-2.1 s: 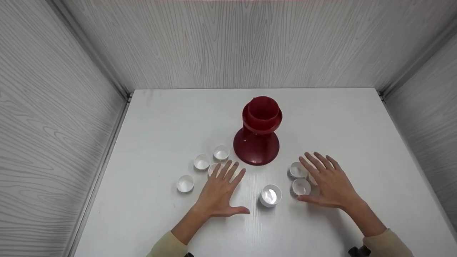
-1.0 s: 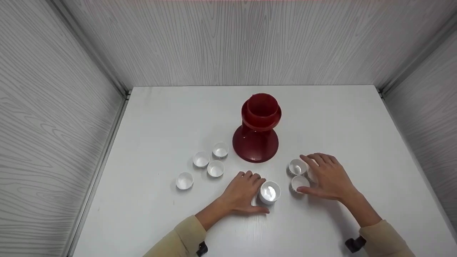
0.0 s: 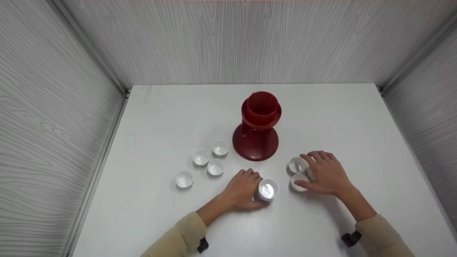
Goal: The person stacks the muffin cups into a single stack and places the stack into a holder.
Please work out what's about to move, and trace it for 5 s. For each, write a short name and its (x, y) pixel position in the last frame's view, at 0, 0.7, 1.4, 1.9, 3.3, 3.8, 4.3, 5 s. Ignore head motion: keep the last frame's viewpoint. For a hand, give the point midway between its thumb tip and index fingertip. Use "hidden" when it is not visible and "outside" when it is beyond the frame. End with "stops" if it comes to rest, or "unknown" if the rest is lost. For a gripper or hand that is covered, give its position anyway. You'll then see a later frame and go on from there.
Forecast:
stack of white muffin cups: (268, 191) (261, 187) (259, 185) (258, 184) (258, 181) stops
white muffin cup: (298, 166) (297, 166) (298, 166) (297, 166) (292, 163) (290, 164) (285, 166) (278, 166)
left hand: (261, 189) (256, 186) (254, 183) (253, 182) (252, 179) stops
right hand: (295, 165) (295, 160) (296, 162) (295, 161) (289, 160) (286, 161) (281, 162) (274, 162)

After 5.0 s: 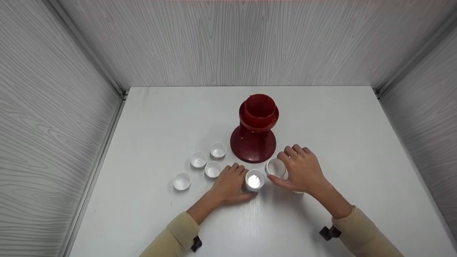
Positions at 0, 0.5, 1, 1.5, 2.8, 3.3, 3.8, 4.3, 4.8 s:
white muffin cup: (276, 168) (271, 168) (267, 170) (262, 173) (256, 178) stops
right hand: (272, 164) (266, 164) (262, 165) (257, 168) (252, 173) (251, 174) (252, 174) (265, 174) (277, 177)

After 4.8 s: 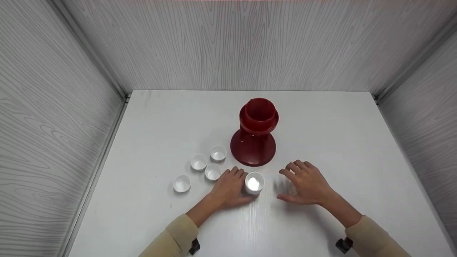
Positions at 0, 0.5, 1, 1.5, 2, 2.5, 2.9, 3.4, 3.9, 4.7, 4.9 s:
white muffin cup: (300, 187) (300, 187) (300, 187) (297, 189) (296, 189) (294, 189) (291, 188) (288, 189) (284, 189) (276, 185) (276, 184)
right hand: (276, 180) (285, 183) (291, 183) (294, 186) (293, 185) (290, 185) (287, 185) (284, 185) (281, 186) (273, 181) (272, 180)

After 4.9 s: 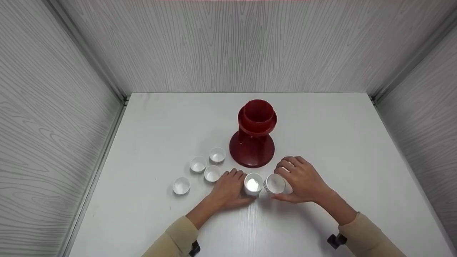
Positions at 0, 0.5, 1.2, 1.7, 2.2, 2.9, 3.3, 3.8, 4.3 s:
white muffin cup: (275, 184) (271, 182) (264, 181) (258, 181) (256, 181) stops
right hand: (271, 181) (267, 178) (259, 177) (254, 177) (252, 178) stops

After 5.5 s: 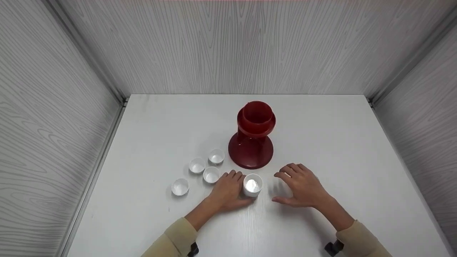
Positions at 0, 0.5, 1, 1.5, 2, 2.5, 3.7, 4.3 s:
right hand: (271, 183) (284, 183) (296, 181) (305, 178) (307, 178) (308, 179) (304, 179) (298, 177)

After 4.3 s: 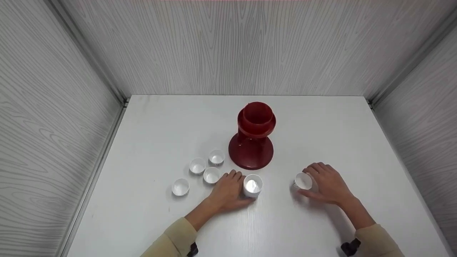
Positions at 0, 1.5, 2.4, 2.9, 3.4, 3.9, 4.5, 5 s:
white muffin cup: (303, 181) (280, 179) (265, 176) (259, 179) (255, 181) (254, 183) stops
right hand: (298, 178) (274, 176) (258, 174) (253, 176) (249, 177) (248, 179) stops

